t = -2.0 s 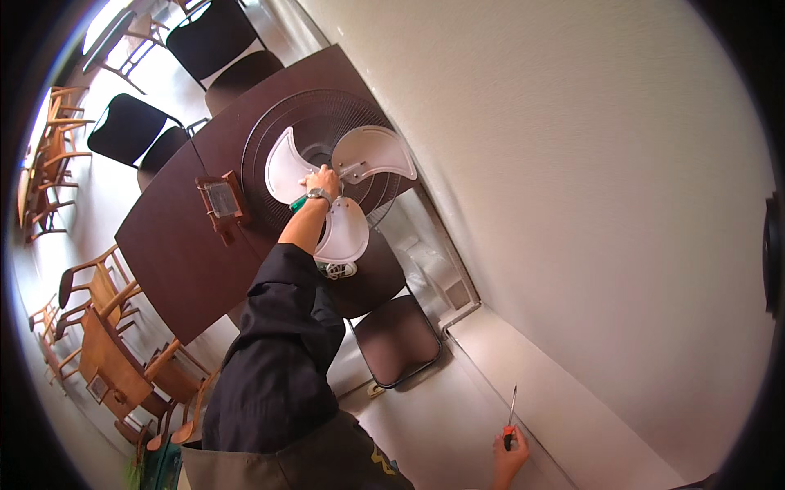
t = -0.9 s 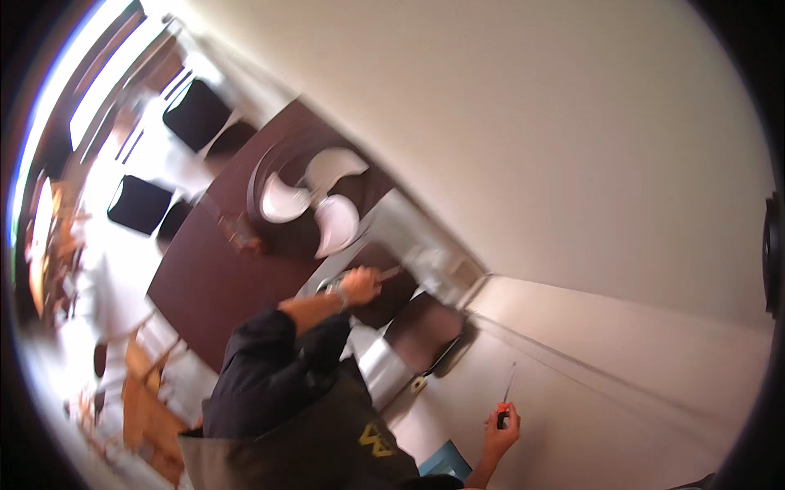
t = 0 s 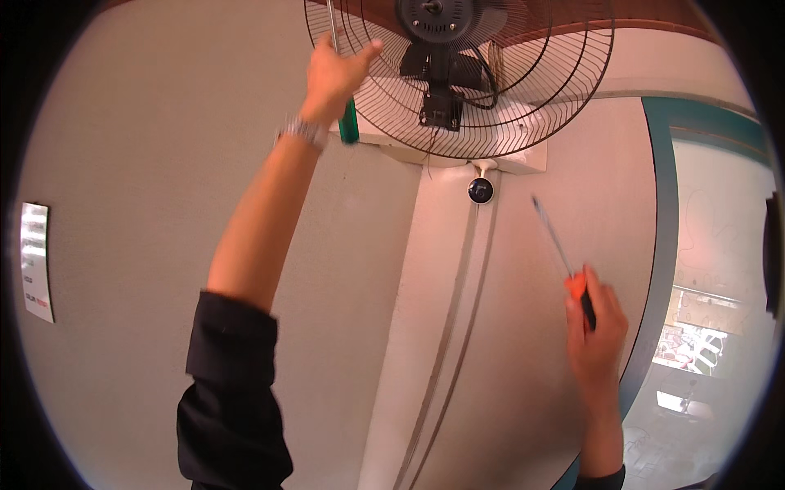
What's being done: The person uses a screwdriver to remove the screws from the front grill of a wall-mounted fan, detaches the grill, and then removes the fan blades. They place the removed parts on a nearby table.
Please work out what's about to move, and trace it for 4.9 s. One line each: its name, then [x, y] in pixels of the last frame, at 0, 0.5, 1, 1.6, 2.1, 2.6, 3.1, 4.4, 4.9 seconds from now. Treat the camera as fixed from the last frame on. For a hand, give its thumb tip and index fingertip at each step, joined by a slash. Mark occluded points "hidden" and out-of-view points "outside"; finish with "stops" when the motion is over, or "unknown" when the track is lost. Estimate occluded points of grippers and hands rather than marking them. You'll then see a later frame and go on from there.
green-handled screwdriver: [341, 76] [352, 124] [342, 133] [344, 130] stops
orange and black screwdriver: [570, 274] [558, 130] [553, 91] [507, 52] [485, 54] [488, 58] [486, 54] [474, 57] [473, 50]
black fan head with rear wire grill: [437, 15] [445, 14] [442, 15] [455, 13] [458, 10] [457, 12] [456, 12] [461, 19] [461, 17]
left hand: [371, 42]/[339, 40] [366, 102]/[355, 110] [357, 113]/[352, 114] [355, 108]/[353, 113] stops
right hand: [573, 299]/[585, 267] [562, 152]/[570, 127] [560, 103]/[564, 90] [503, 53]/[520, 51] [490, 46]/[504, 84] [488, 52]/[503, 73] [488, 54]/[504, 73] [479, 52]/[492, 87] [479, 48]/[489, 78]

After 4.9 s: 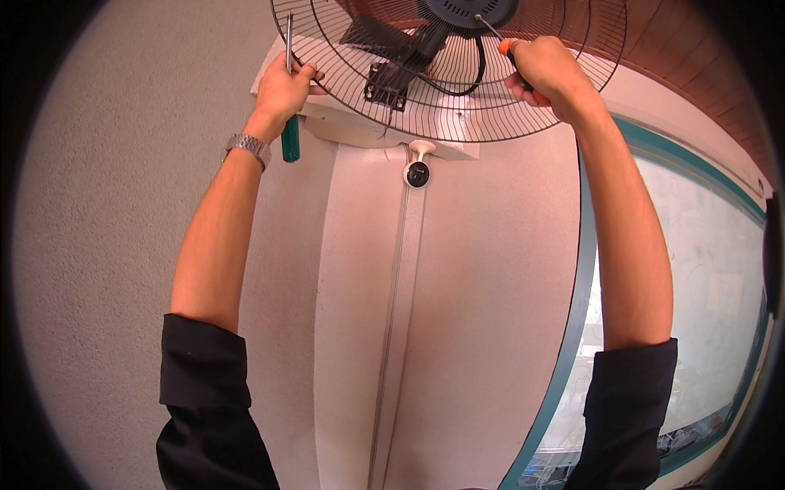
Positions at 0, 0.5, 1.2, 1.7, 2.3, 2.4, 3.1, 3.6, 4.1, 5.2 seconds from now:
orange and black screwdriver: [505, 44] [511, 29] [514, 30] [515, 36] [513, 32] [511, 32] stops
right hand: [515, 45]/[508, 73] [522, 32]/[531, 39] [533, 27]/[533, 43] [533, 35]/[534, 52] [532, 28]/[528, 41] [528, 30]/[523, 42] [516, 26]/[506, 33] [521, 25]/[510, 32] [522, 37]/[530, 53] [522, 24]/[517, 40]

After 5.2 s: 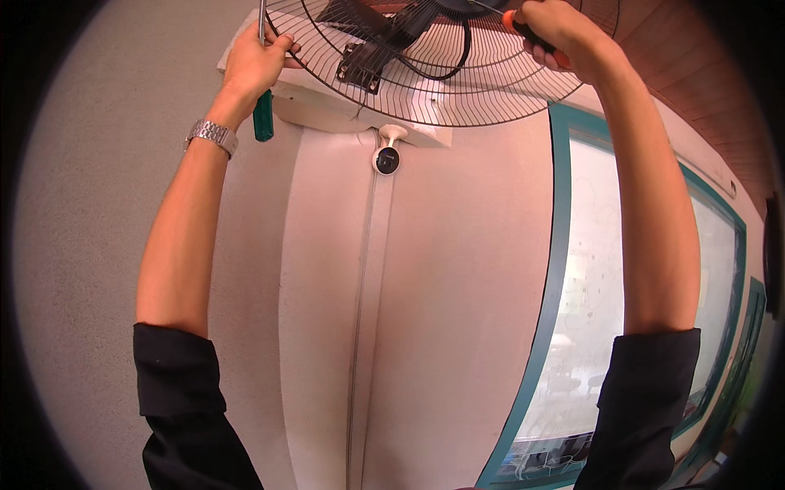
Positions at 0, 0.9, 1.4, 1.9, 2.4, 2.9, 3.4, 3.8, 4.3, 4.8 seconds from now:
right hand: [525, 17]/[519, 31] [521, 20]/[517, 24] [517, 21]/[505, 36] [537, 17]/[529, 23] [522, 1]/[518, 10] [538, 16]/[531, 22] [522, 21]/[518, 32] [532, 11]/[523, 17] [532, 9]/[530, 20] [533, 12]/[526, 24]

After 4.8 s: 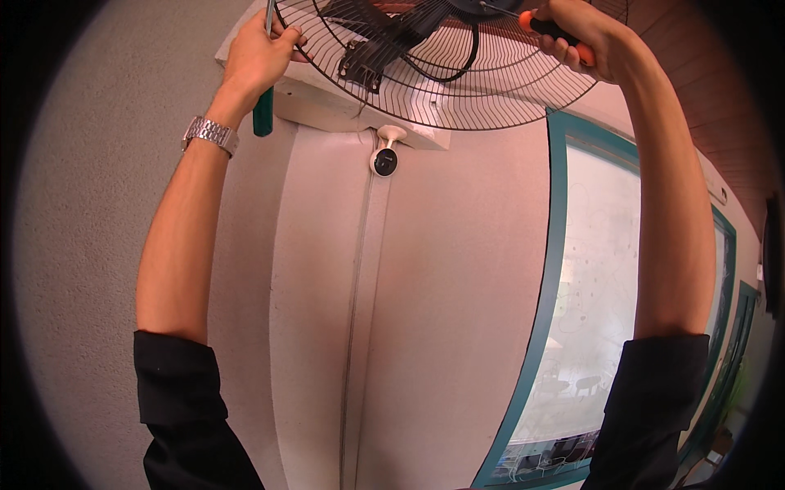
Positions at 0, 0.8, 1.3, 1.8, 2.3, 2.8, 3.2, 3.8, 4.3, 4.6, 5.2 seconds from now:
green-handled screwdriver: [266, 56] [267, 57] [264, 55] [267, 55] [269, 57] [268, 56] [271, 53] [272, 55] [254, 20] [421, 20] [461, 14]
orange and black screwdriver: [525, 20] [526, 19] [523, 16] [519, 26] [524, 31] [532, 13] [528, 16] [540, 13] [518, 50] [601, 71] hidden
black fan head with rear wire grill: [472, 2] [473, 4] [471, 6] [468, 8] [473, 12] [472, 9] outside outside outside outside outside
left hand: [291, 29]/[285, 39] [291, 30]/[287, 39] [290, 27]/[287, 34] [286, 28]/[291, 21] [290, 26]/[296, 18] [290, 25]/[294, 18] [294, 27]/[288, 38] [295, 27]/[289, 37] [287, 13]/[271, 7] [465, 12]/[449, 13] [474, 9]/[473, 7]
right hand: [544, 18]/[537, 29] [542, 15]/[538, 28] [540, 18]/[536, 24] [532, 31]/[531, 46] [536, 35]/[543, 58] outside/[562, 3] [552, 38]/[556, 36] [561, 24]/[569, 25] [539, 57]/[529, 50] [615, 76]/[615, 63] outside

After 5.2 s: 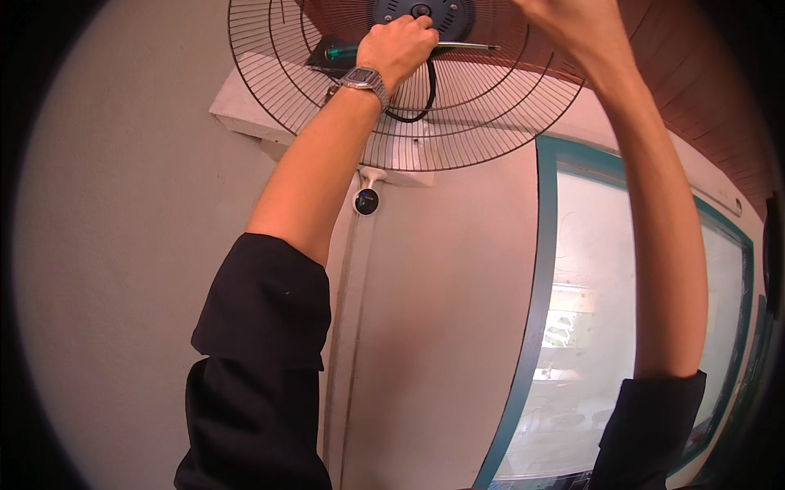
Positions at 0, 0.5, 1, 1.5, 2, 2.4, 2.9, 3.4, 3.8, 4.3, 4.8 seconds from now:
green-handled screwdriver: [411, 48] [411, 45] [389, 56] [373, 64] [267, 144] [278, 141] [276, 141] [278, 141] [281, 141] [282, 141] [296, 33]
black fan head with rear wire grill: [422, 13] [419, 13] [420, 10] [423, 11] [410, 11] [425, 12] [432, 10] [433, 5] [436, 5] [435, 6] [415, 6]
left hand: [421, 40]/[422, 37] [422, 39]/[418, 34] [410, 50]/[404, 38] [396, 57]/[400, 35] [286, 110]/[254, 101] [301, 122]/[289, 111] [305, 126]/[282, 119] [309, 125]/[285, 120] [312, 126]/[286, 120] [310, 125]/[285, 121] [329, 38]/[320, 35]

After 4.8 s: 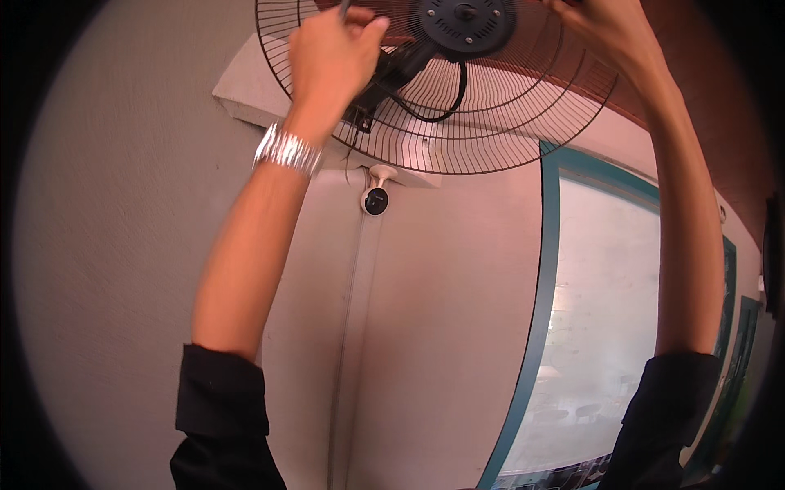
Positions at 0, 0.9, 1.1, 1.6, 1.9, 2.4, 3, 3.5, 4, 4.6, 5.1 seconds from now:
orange and black screwdriver: hidden hidden hidden hidden hidden hidden [567, 236] [479, 199] [469, 198] stops
black fan head with rear wire grill: [465, 13] [465, 19] [465, 13] [457, 18] [455, 17] [453, 19] [418, 5] [440, 24] [441, 17] stops
left hand: [378, 28]/[365, 24] outside outside outside outside outside outside outside outside stops
right hand: outside outside outside outside outside outside [588, 143]/[592, 138] [510, 137]/[506, 132] [507, 135]/[500, 129] stops

